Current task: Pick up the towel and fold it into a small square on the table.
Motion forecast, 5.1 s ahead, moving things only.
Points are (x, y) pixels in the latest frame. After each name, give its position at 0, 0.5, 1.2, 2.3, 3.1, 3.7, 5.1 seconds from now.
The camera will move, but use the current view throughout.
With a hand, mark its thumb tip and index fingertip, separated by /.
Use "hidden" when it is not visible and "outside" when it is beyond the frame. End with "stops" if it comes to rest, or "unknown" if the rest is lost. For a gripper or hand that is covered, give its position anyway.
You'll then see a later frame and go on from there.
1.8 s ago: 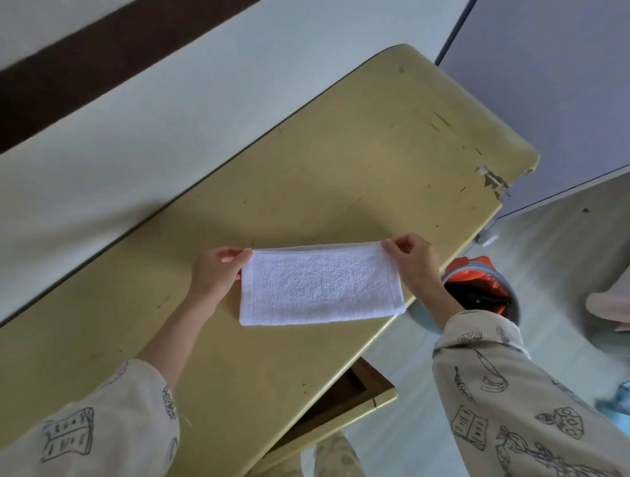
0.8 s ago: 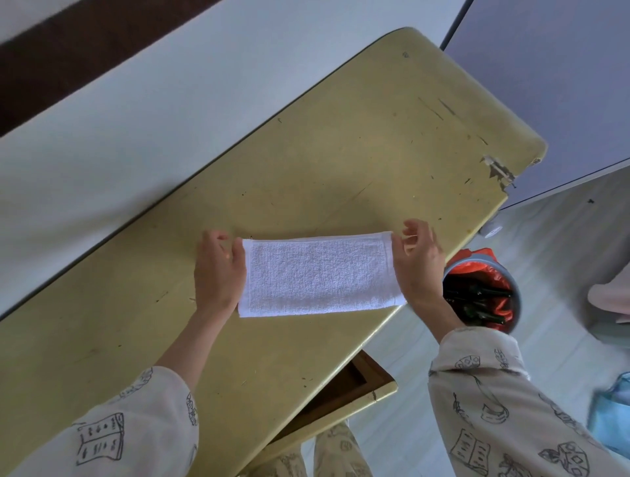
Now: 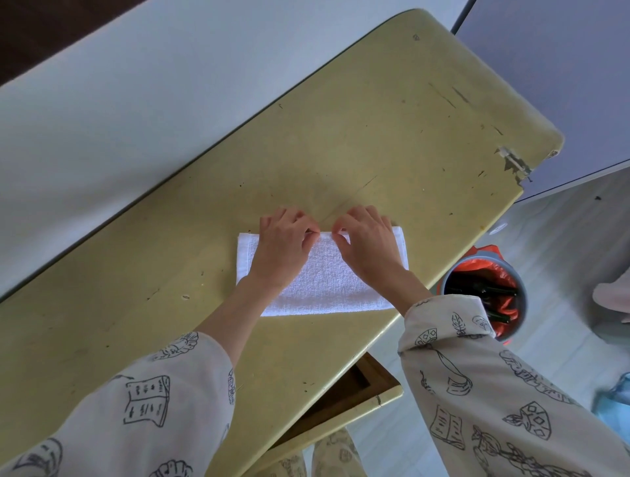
white towel with red logo: (323, 272) (323, 270) (324, 270) (327, 270) (326, 269) (323, 269) (368, 255)
left hand: (311, 234)/(312, 236) (312, 224)/(313, 228) (298, 260)/(297, 232) (265, 266)/(240, 240) (293, 270)/(276, 238) (256, 262)/(231, 258) (396, 279)/(393, 239)
right hand: (337, 232)/(339, 233) (344, 220)/(340, 223) (361, 257)/(373, 230) (412, 253)/(409, 256) (358, 259)/(367, 232) (331, 273)/(344, 241) (408, 254)/(394, 261)

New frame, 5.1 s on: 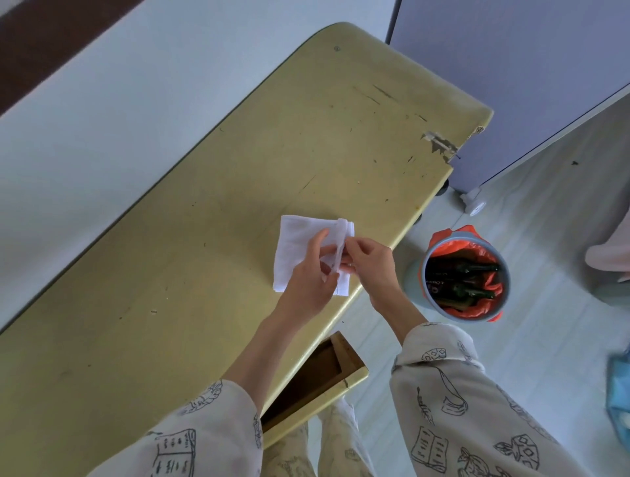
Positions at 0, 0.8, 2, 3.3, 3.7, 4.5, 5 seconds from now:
white towel with red logo: (310, 249) (316, 256) (311, 263) (310, 264) (309, 265) (309, 264) (317, 269)
left hand: (336, 266)/(329, 230) (289, 270)/(290, 239) (286, 272)/(294, 249) (299, 283)/(292, 248) (288, 299)/(276, 258) (279, 281)/(273, 247) (303, 284)/(290, 254)
right hand: (348, 242)/(337, 250) (349, 246)/(348, 250) (323, 265)/(329, 240) (319, 264)/(328, 235) (318, 264)/(328, 235) (317, 265)/(327, 235) (341, 267)/(349, 238)

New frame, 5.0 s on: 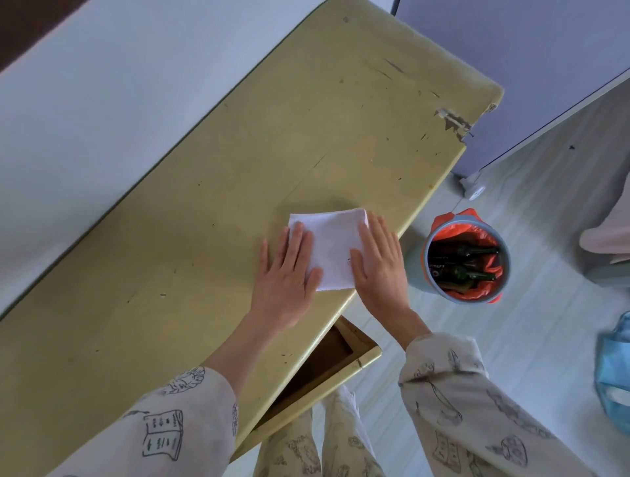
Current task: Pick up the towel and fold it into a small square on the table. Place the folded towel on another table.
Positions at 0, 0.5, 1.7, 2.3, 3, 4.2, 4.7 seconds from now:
white towel with red logo: (331, 249) (366, 313) hidden hidden hidden hidden hidden
left hand: (317, 265)/(301, 234) (334, 322)/(338, 294) unknown
right hand: (356, 246)/(362, 218) (385, 298)/(390, 309) unknown

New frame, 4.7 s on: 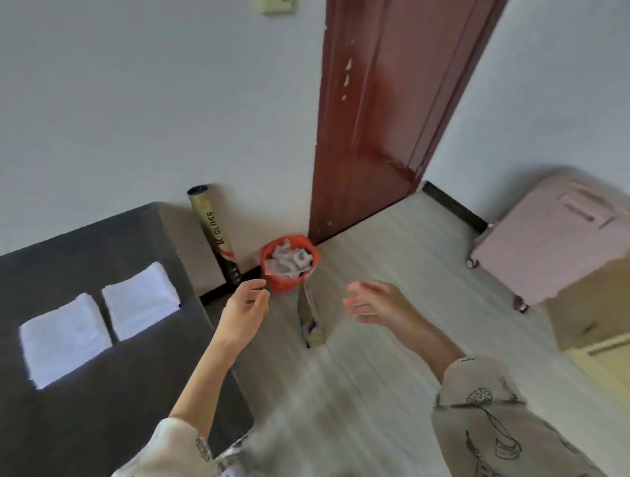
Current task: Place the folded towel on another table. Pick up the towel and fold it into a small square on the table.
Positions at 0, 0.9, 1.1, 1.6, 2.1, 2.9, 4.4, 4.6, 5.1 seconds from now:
left hand: (264, 291)/(267, 282) outside outside outside outside outside outside outside outside
right hand: (351, 285)/(345, 290) outside outside outside outside outside outside outside outside

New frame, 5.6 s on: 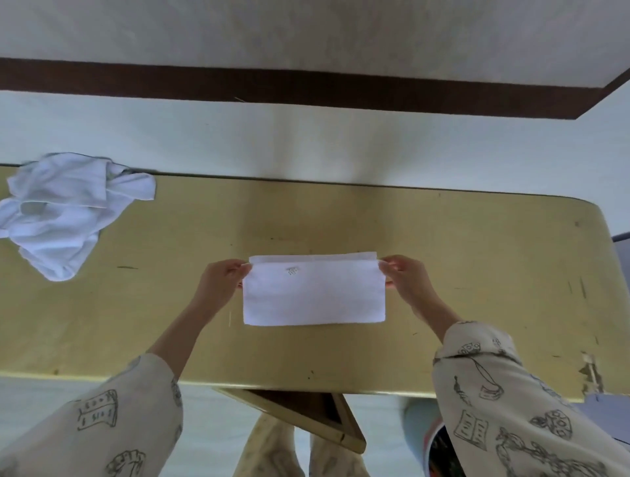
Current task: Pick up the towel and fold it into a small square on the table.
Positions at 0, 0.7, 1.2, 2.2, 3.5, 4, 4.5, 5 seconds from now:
white towel with small emblem: (314, 290) (315, 290) (315, 290) (313, 286) (313, 288) (340, 282) (341, 279) (344, 285)
left hand: (247, 267)/(251, 270) (254, 259)/(251, 263) (255, 259)/(250, 262) (252, 258)/(239, 248) (258, 287)/(247, 280) (310, 255)/(307, 242) (372, 278)/(372, 261) (322, 284)/(319, 261)
right hand: (381, 266)/(377, 263) (373, 253)/(374, 255) (373, 249)/(376, 256) (364, 251)/(376, 242) (344, 280)/(353, 258) (393, 259)/(383, 256) (389, 269)/(379, 271) (376, 277)/(377, 271)

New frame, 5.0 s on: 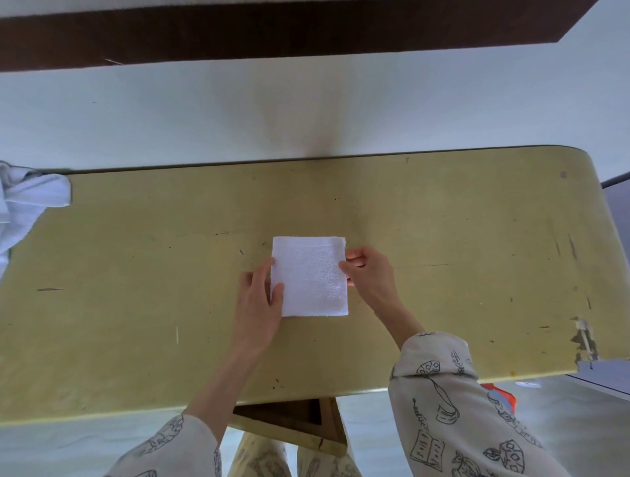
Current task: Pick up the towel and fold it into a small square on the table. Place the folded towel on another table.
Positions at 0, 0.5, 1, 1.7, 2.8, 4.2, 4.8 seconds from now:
white towel with small emblem: (309, 276) (311, 276) (307, 277) (305, 289) (235, 377) hidden hidden
left hand: (278, 281)/(273, 255) (274, 278)/(274, 254) (290, 275)/(283, 244) (287, 339)/(288, 306) (207, 372)/(215, 363) unknown
right hand: (341, 265)/(342, 257) (349, 257)/(351, 249) (318, 273)/(329, 245) (312, 322)/(315, 289) (258, 375)/(269, 385) unknown

